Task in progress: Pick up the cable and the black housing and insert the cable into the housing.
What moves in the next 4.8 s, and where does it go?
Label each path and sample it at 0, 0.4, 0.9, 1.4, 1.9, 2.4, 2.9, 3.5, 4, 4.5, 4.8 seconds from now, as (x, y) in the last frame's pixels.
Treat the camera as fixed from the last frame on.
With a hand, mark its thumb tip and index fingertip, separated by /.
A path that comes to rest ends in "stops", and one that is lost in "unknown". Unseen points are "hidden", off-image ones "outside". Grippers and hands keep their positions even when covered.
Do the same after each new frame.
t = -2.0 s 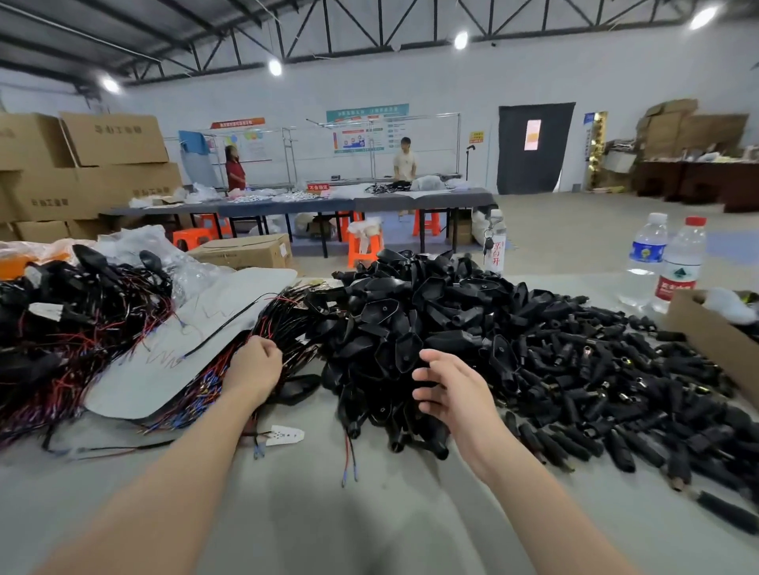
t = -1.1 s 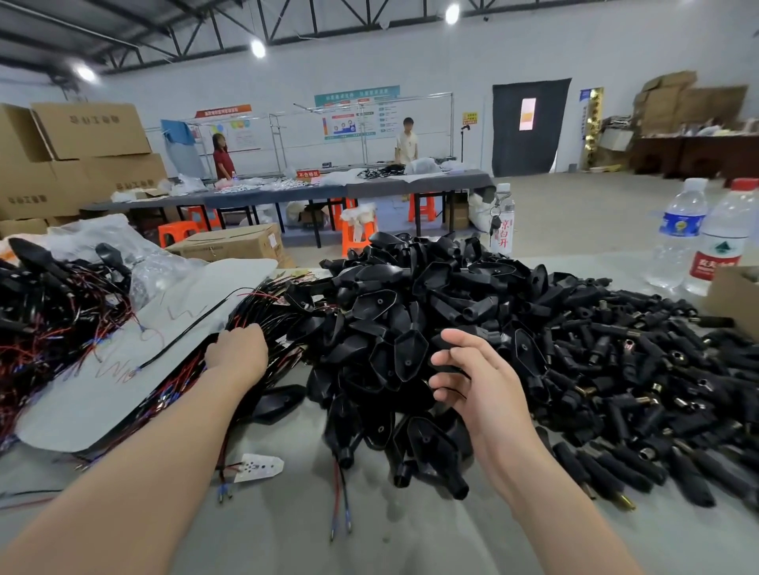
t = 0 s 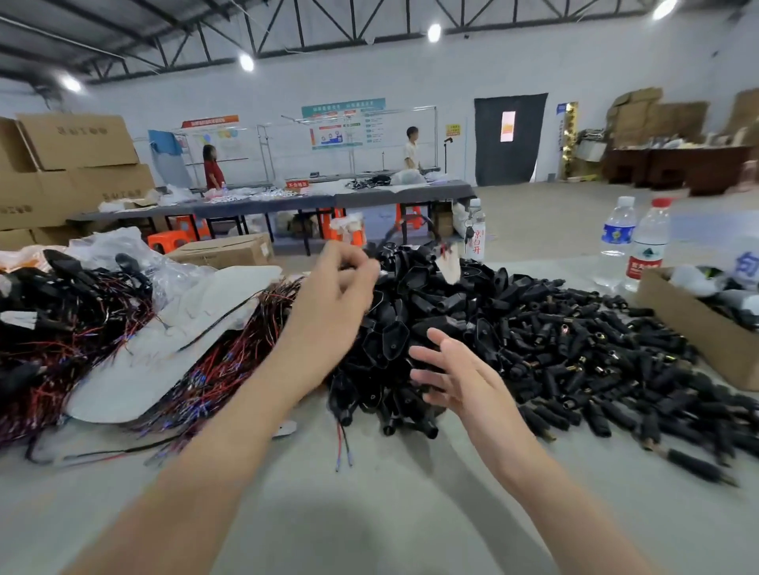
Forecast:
black cable with red wires and white LED board: (385, 241) (511, 330) (345, 350) (332, 376) (373, 411) (332, 479) (323, 480) (320, 481) (321, 486) (327, 489) (333, 486)
black plastic housing: (416, 414) (416, 412) (416, 410) (428, 435) (438, 435) (438, 435) (438, 435) (437, 441) stops
left hand: (375, 259)/(371, 268) (457, 395)/(473, 417) (359, 374)/(374, 373) (371, 387)/(378, 390) (378, 393)/(395, 421) (435, 431)/(441, 431) (418, 428)/(427, 424) (419, 434)/(424, 437) (419, 436)/(423, 448) (422, 440)/(436, 442) (418, 436)/(431, 425)
right hand: (441, 339)/(423, 328) (480, 324)/(448, 330) (415, 421)/(425, 396) (450, 436)/(442, 411) (447, 425)/(436, 417) (449, 430)/(435, 423) (442, 433)/(437, 405) (449, 449)/(439, 423) (441, 452)/(431, 426) (435, 450)/(431, 427) (445, 440)/(437, 428)

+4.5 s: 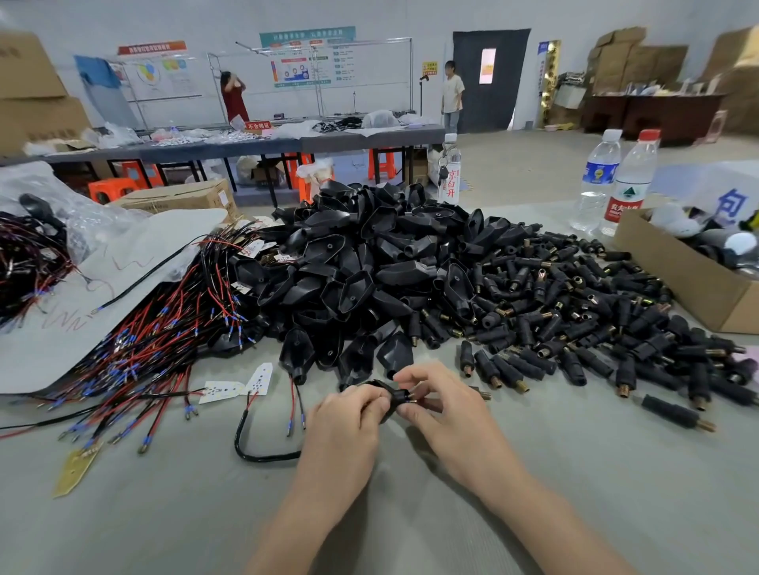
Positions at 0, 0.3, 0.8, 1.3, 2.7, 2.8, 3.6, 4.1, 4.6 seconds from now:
black cable with red wires and white LED board: (270, 458) (278, 453) (413, 383) (409, 384) (453, 379) (449, 392) (476, 480) (493, 494) (493, 490)
black plastic housing: (382, 397) (388, 399) (388, 404) (378, 404) (387, 398) (389, 398) (398, 410) (390, 398) (392, 403)
left hand: (383, 397)/(399, 399) (379, 393)/(393, 380) (402, 405)/(407, 376) (391, 403)/(392, 376) (392, 405)/(390, 376) (389, 406)/(386, 372) (376, 389)/(378, 357) (367, 382)/(378, 378) (375, 391)/(388, 389)
right hand: (397, 407)/(392, 383) (409, 396)/(399, 384) (448, 360)/(448, 350) (481, 360)/(478, 351) (483, 355)/(471, 349) (469, 368)/(453, 358) (423, 413)/(410, 390) (418, 403)/(409, 390) (421, 403)/(409, 393)

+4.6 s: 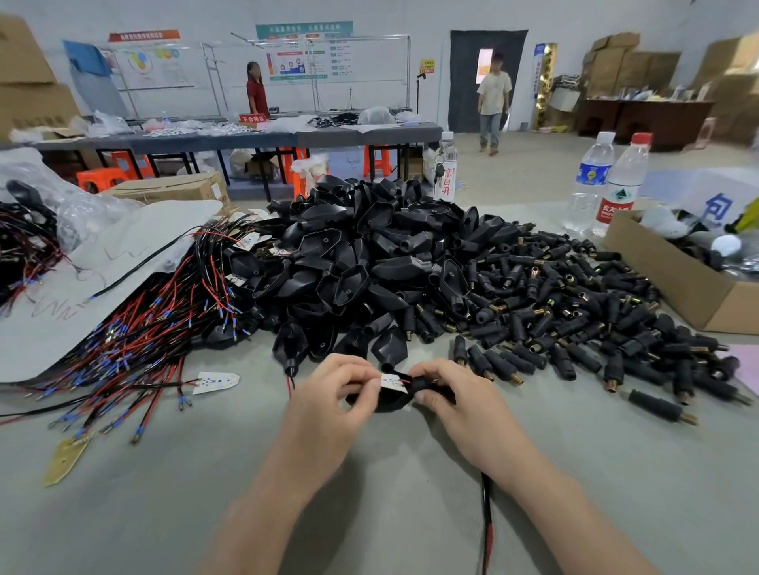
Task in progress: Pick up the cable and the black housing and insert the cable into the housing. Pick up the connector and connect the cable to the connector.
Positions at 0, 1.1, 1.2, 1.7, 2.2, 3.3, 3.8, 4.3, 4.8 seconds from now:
black cable with red wires and white LED board: (485, 480) (488, 481) (488, 480) (489, 435) (478, 303) (501, 348) (477, 347) (425, 390) (434, 380)
black plastic housing: (389, 392) (382, 386) (383, 386) (388, 387) (390, 380) (416, 370) (371, 373) (325, 383) (278, 393)
left hand: (371, 382)/(383, 381) (358, 377)/(381, 354) (363, 379)/(383, 365) (373, 386)/(383, 381) (368, 370)/(387, 376) (399, 394)/(410, 367) (351, 394)/(368, 372) (307, 392)/(320, 370) (433, 385)/(449, 369)
right hand: (416, 395)/(404, 385) (428, 393)/(404, 387) (428, 390)/(401, 387) (445, 367)/(438, 361) (532, 322)/(504, 292) (431, 362)/(420, 345) (453, 341)/(427, 349) (510, 340)/(491, 332) (430, 349)/(405, 346)

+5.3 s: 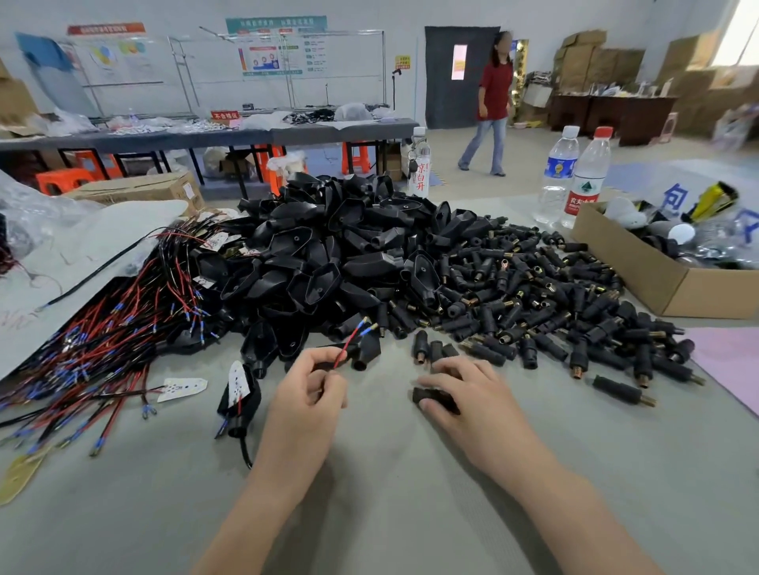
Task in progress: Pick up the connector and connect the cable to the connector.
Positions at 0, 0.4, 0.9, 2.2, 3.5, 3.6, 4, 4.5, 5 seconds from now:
black cable with red wires and white LED board: (285, 433) (296, 437) (268, 475) (258, 480) (248, 487) (250, 488) (255, 488) (253, 484) (360, 408)
black cylindrical connector with brass tip: (434, 398) (426, 376) (414, 369) (405, 372) (383, 381) (378, 385) (370, 392) (378, 387) (429, 359)
left hand: (334, 378)/(347, 362) (361, 369)/(374, 364) (364, 369)/(370, 371) (350, 362)/(355, 374) (337, 354)/(344, 372) (338, 355)/(345, 373) (345, 358)/(355, 372) (359, 360)/(367, 364) (382, 393)/(389, 379)
right hand: (418, 398)/(412, 378) (422, 374)/(419, 365) (422, 362)/(407, 349) (400, 387)/(382, 352) (396, 389)/(395, 355) (392, 393)/(395, 357) (394, 388)/(389, 360) (402, 370)/(397, 367) (455, 335)/(443, 349)

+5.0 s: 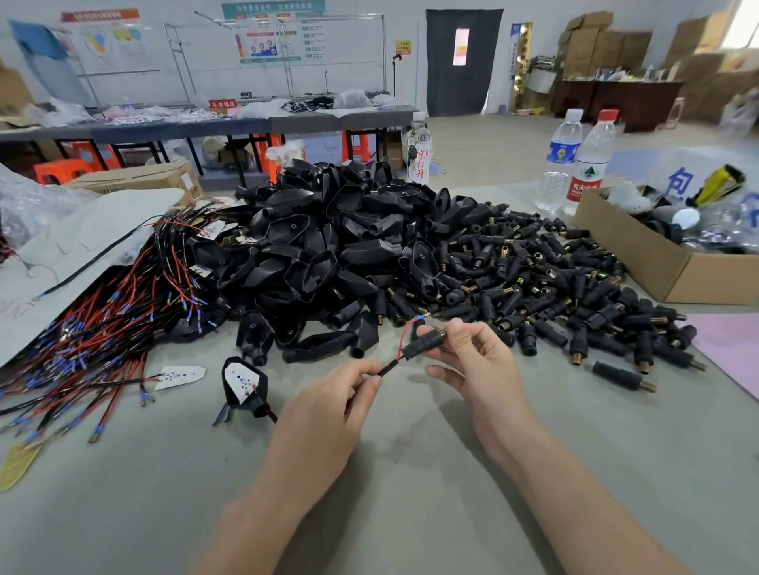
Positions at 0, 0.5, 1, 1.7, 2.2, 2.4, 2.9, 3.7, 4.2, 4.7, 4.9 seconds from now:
black cable with red wires and white LED board: (356, 394) (383, 381) (418, 420) (427, 391) (429, 391) (431, 391) (431, 392) (422, 396) (403, 406) (366, 431) (358, 440)
black plastic housing: (245, 387) (271, 365) (331, 377) (337, 388) (344, 393) (334, 387) (335, 395) (322, 396) (286, 401) stops
black cylindrical connector with brass tip: (425, 344) (488, 322) (529, 359) (529, 359) (529, 359) (529, 359) (529, 359) (529, 359) (515, 350) (505, 365) (506, 372)
left hand: (378, 379)/(385, 365) (360, 381)/(360, 365) (317, 381)/(320, 363) (319, 377)/(325, 355) (326, 385)/(349, 369) (316, 377)/(339, 362) (316, 380)/(339, 368) (301, 374)/(328, 367) (390, 386)/(399, 372) (466, 358)/(465, 350) (461, 359)/(464, 356)
right hand: (453, 320)/(441, 335) (519, 304)/(510, 316) (425, 353)/(413, 338) (399, 385)/(377, 373) (409, 387)/(389, 386) (398, 384)/(387, 372) (393, 385)/(382, 384) (374, 398)/(375, 375) (516, 357)/(494, 331) (480, 367)/(467, 348) (507, 357)/(496, 328)

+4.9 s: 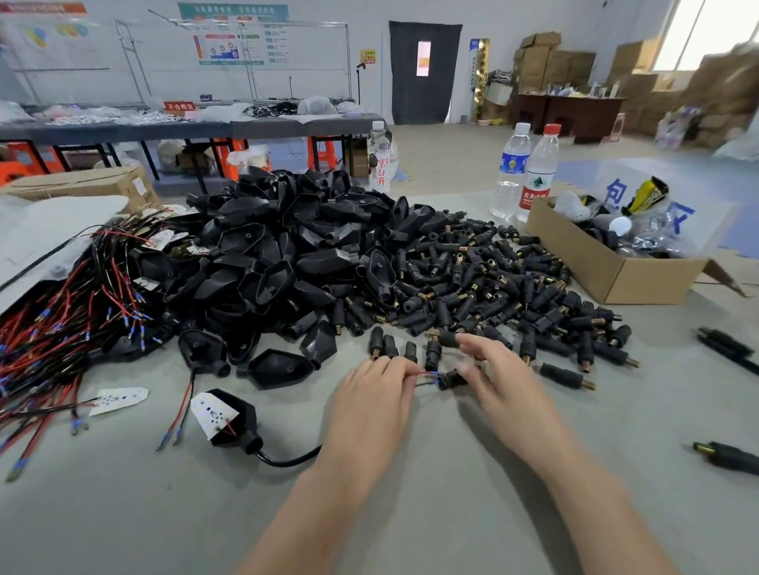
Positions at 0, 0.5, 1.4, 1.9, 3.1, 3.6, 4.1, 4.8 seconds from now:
black cable with red wires and white LED board: (313, 455) (288, 470) (309, 426) (332, 444) (330, 457) (347, 438) (330, 436) (350, 414)
black cylindrical connector with brass tip: (453, 379) (405, 381) (386, 370) (405, 356) (401, 358) (393, 367) (391, 359) (393, 359)
left hand: (415, 366)/(419, 364) (386, 354)/(397, 353) (371, 351)/(381, 336) (353, 357)/(365, 386) (360, 365)/(364, 388) (367, 367)/(360, 389) (363, 358)/(366, 367) (361, 354)/(366, 367)
right hand: (460, 363)/(450, 335) (421, 375)/(419, 337) (424, 353)/(423, 336) (441, 354)/(447, 345) (434, 354)/(439, 343) (428, 353)/(425, 341) (420, 359)/(414, 346) (418, 358)/(413, 350)

